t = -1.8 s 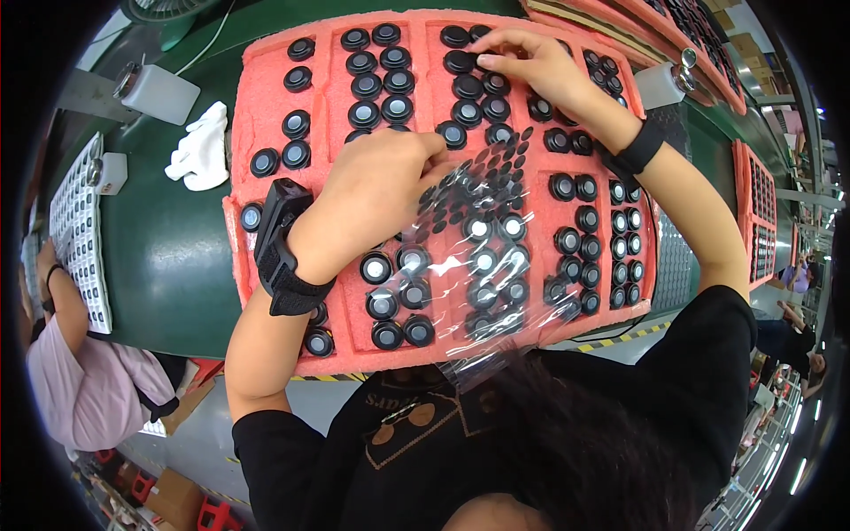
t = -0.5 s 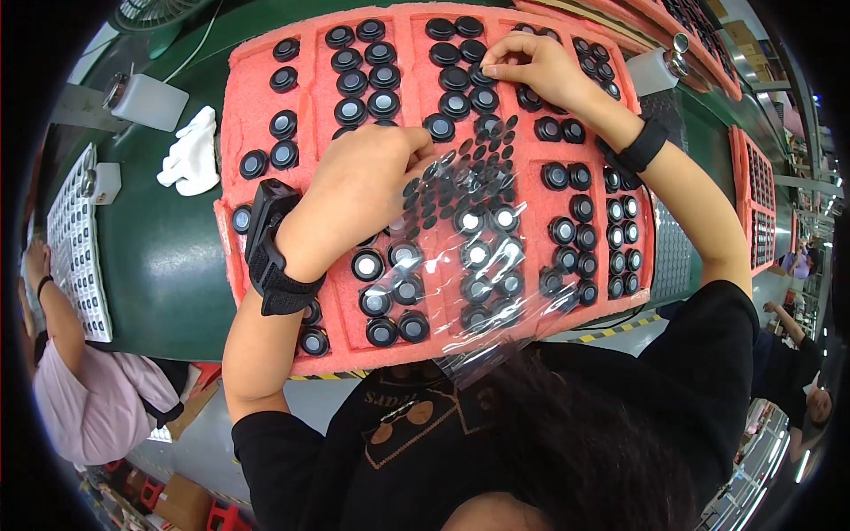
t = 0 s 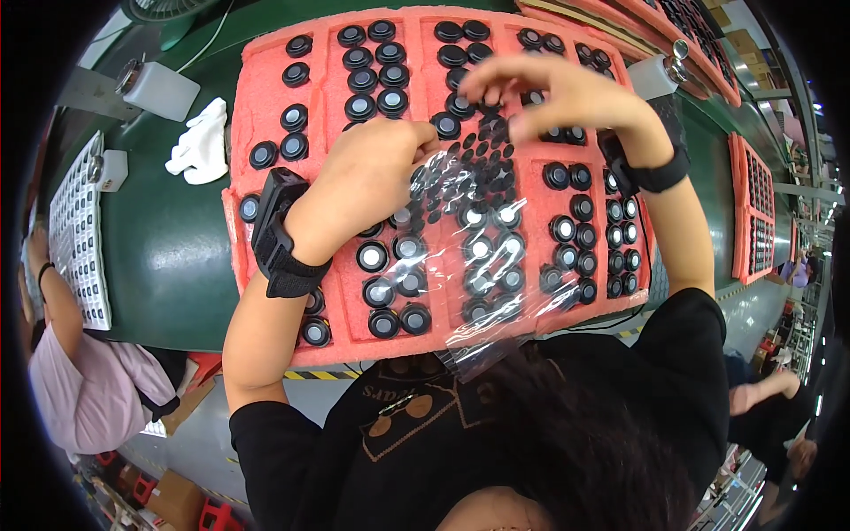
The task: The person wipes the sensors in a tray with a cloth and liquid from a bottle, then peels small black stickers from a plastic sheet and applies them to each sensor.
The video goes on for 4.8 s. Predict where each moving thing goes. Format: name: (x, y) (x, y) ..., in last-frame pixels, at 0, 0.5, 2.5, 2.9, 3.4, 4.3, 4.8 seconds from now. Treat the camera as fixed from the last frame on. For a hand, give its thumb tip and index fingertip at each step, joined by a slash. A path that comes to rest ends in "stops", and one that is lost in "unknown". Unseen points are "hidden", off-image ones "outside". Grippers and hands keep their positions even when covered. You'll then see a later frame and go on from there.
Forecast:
clear plastic sheet of black stickers: (489, 239) (487, 225) (476, 211) (470, 229) (461, 227) (490, 287) hidden
left hand: (419, 161)/(427, 141) (450, 129)/(461, 93) (461, 108)/(460, 117) (469, 124)/(457, 130) (456, 128)/(439, 124) (470, 183)/(455, 160) outside
right hand: (501, 109)/(478, 77) (553, 110)/(531, 93) (548, 108)/(541, 97) (530, 111)/(511, 75) (510, 109)/(483, 62) (577, 180)/(568, 98) unknown

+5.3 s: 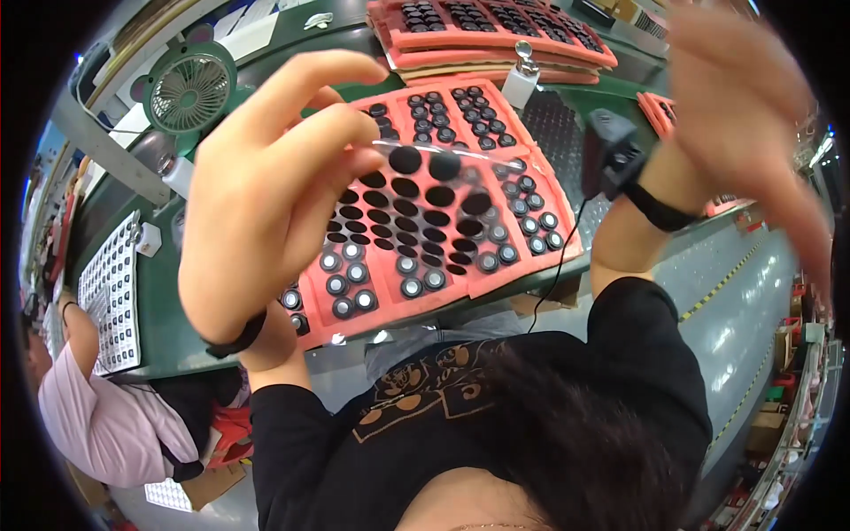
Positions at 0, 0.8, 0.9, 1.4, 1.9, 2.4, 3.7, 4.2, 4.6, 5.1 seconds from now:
clear plastic sheet of black stickers: (418, 226) (312, 196) (317, 194) (328, 205) (365, 199) (407, 235) (395, 264) (401, 265) stops
round black sticker: hidden hidden hidden hidden hidden (410, 152) (376, 143) (370, 166) stops
round black sticker: hidden hidden hidden hidden hidden hidden hidden (361, 130) (361, 131) (387, 150)
left hand: (352, 146)/(357, 136) (276, 125)/(267, 133) (286, 123)/(275, 132) (296, 129)/(284, 138) (340, 122)/(328, 125) (393, 160)/(387, 168) (370, 209)/(374, 220) (377, 216)/(381, 230) stops

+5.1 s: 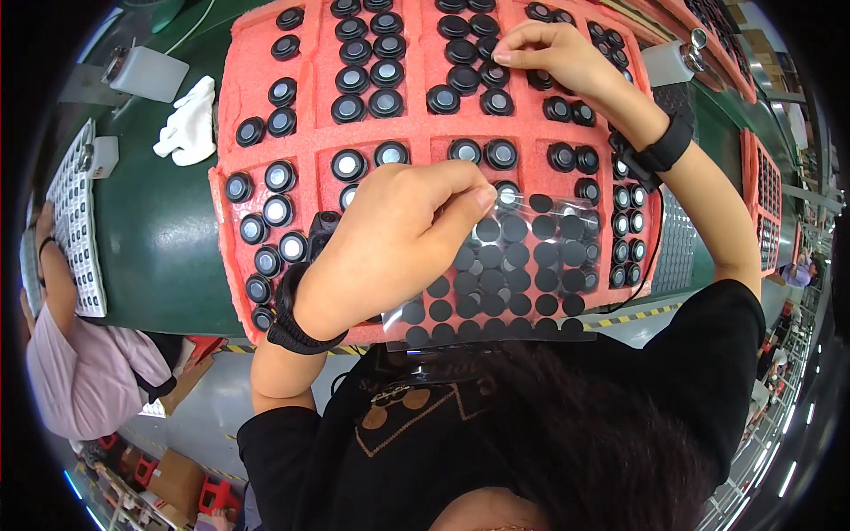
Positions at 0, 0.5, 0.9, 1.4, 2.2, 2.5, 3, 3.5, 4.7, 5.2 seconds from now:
clear plastic sheet of black stickers: (494, 289) (493, 285) (486, 277) (471, 252) (462, 209) (477, 230) (474, 239) (467, 264) (456, 274) (462, 273)
round black sticker: hidden hidden hidden hidden hidden (484, 131) (471, 128) (454, 82) (442, 94) (442, 94)
round black sticker: hidden hidden hidden (508, 158) hidden hidden (485, 44) hidden (462, 48) (498, 94)
left hand: (478, 197)/(471, 208) (476, 191)/(468, 207) (476, 187)/(467, 200) (438, 153)/(433, 149) (432, 122)/(423, 83) (447, 139)/(448, 120) (436, 118)/(447, 128) (459, 166)/(453, 174) (458, 168)/(446, 174) (450, 168)/(441, 174)
right hand: (505, 58)/(504, 56) (508, 66)/(504, 64) (499, 51)/(497, 39) (505, 170)/(494, 146) (526, 119)/(512, 42) (493, 147)/(470, 46) (482, 139)/(483, 38) (471, 80)/(450, 1) (463, 67)/(451, 25) (506, 91)/(503, 92)

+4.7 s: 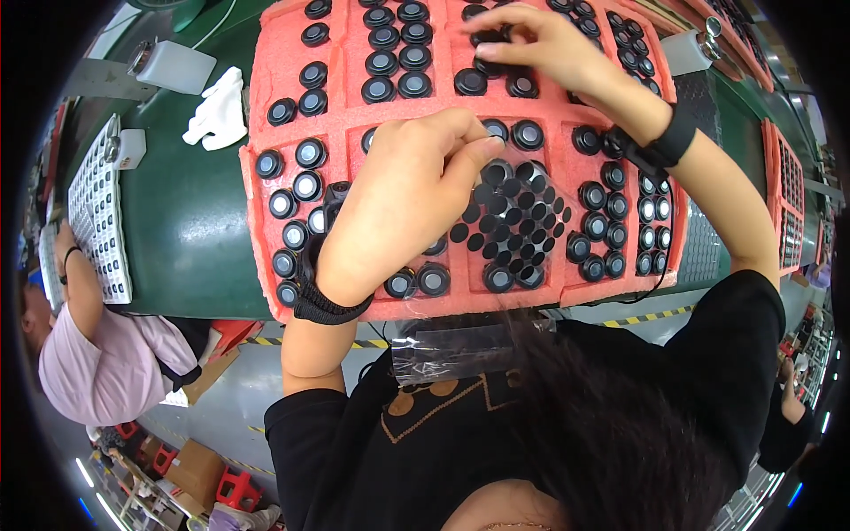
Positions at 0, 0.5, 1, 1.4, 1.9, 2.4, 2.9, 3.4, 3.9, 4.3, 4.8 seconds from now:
clear plastic sheet of black stickers: (489, 252) (495, 252) (497, 254) (496, 253) (503, 215) (511, 213) (511, 244) (490, 277) (487, 282) stops
round black sticker: (486, 37) (524, 80) stops
round black sticker: hidden hidden hidden hidden hidden hidden (564, 120) (527, 130) stops
left hand: (489, 148)/(477, 155) (482, 148)/(473, 155) (482, 150)/(472, 160) (486, 147)/(475, 157) (472, 96)/(472, 114) (475, 94)/(484, 121) (482, 103)/(498, 136) (490, 144)/(481, 175) (485, 148)/(481, 182) (488, 148)/(468, 175) (489, 148)/(466, 182)
right hand: (488, 56)/(473, 16) (531, 79)/(528, 80) (529, 79)/(526, 81) (526, 56)/(523, 35) (528, 126)/(519, 98) (561, 95)/(558, 74) (565, 124)/(563, 21) (535, 128)/(514, 64) (532, 133)/(508, 68) (535, 128)/(516, 85) (548, 173)/(540, 167)

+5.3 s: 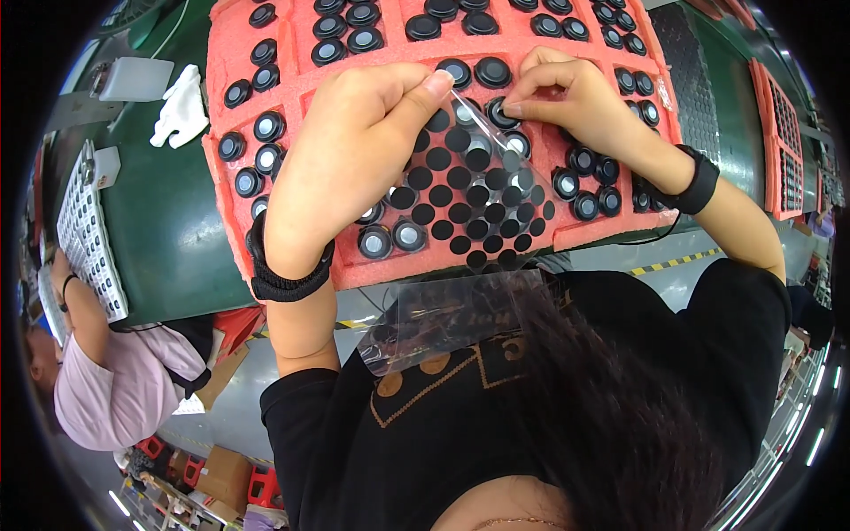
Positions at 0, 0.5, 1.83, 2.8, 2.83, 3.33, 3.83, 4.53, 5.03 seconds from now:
clear plastic sheet of black stickers: (462, 236) (454, 187) (489, 164) (491, 172) (491, 173) (489, 177) (494, 189) (400, 200) (394, 213)
round black sticker: hidden hidden hidden hidden hidden hidden (501, 74) (565, 210) (524, 149)
round black sticker: hidden hidden hidden hidden hidden hidden hidden (565, 156) (538, 103)
left hand: (442, 80)/(442, 119) (397, 38)/(416, 74) (434, 66)/(437, 75) (438, 70)/(438, 80) (440, 71)/(439, 80) (446, 72)/(447, 84) (459, 83)/(455, 97) (324, 97)/(307, 106) (295, 115)/(285, 122)
right hand: (515, 114)/(510, 103) (526, 85)/(483, 23) (559, 51)/(555, 34) (537, 48)/(520, 17) (537, 50)/(517, 19) (553, 51)/outside (521, 78)/outside (574, 202)/(614, 95) (547, 159)/(626, 90)

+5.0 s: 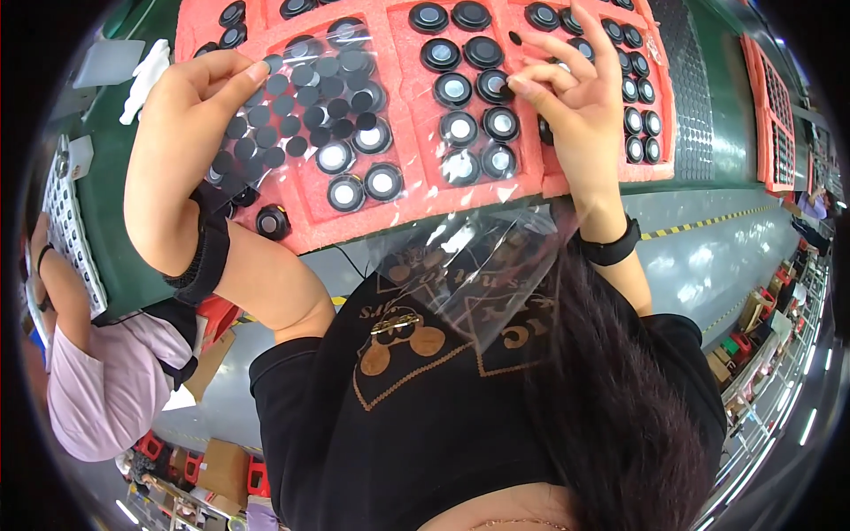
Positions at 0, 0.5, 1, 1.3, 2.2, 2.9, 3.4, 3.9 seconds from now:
clear plastic sheet of black stickers: (365, 166) (376, 168) (377, 170) (372, 171) (360, 189) (362, 195) (352, 179) (366, 160)
round black sticker: (515, 37) (509, 41) (507, 95) (505, 122) stops
left hand: (259, 70)/(250, 81) (268, 69)/(257, 76) (268, 68)/(260, 78) (265, 69)/(255, 76) (251, 85)/(248, 92) (234, 99)/(240, 98) (225, 90)/(230, 92) (304, 51)/(301, 42)
right hand: (528, 101)/(611, 29) (513, 84)/(578, 3) (521, 89)/(570, 19) (521, 119)/(545, 57) (527, 138)/(529, 114) (520, 159)/(521, 152) (517, 155)/(519, 147) (592, 102)/(609, 26)

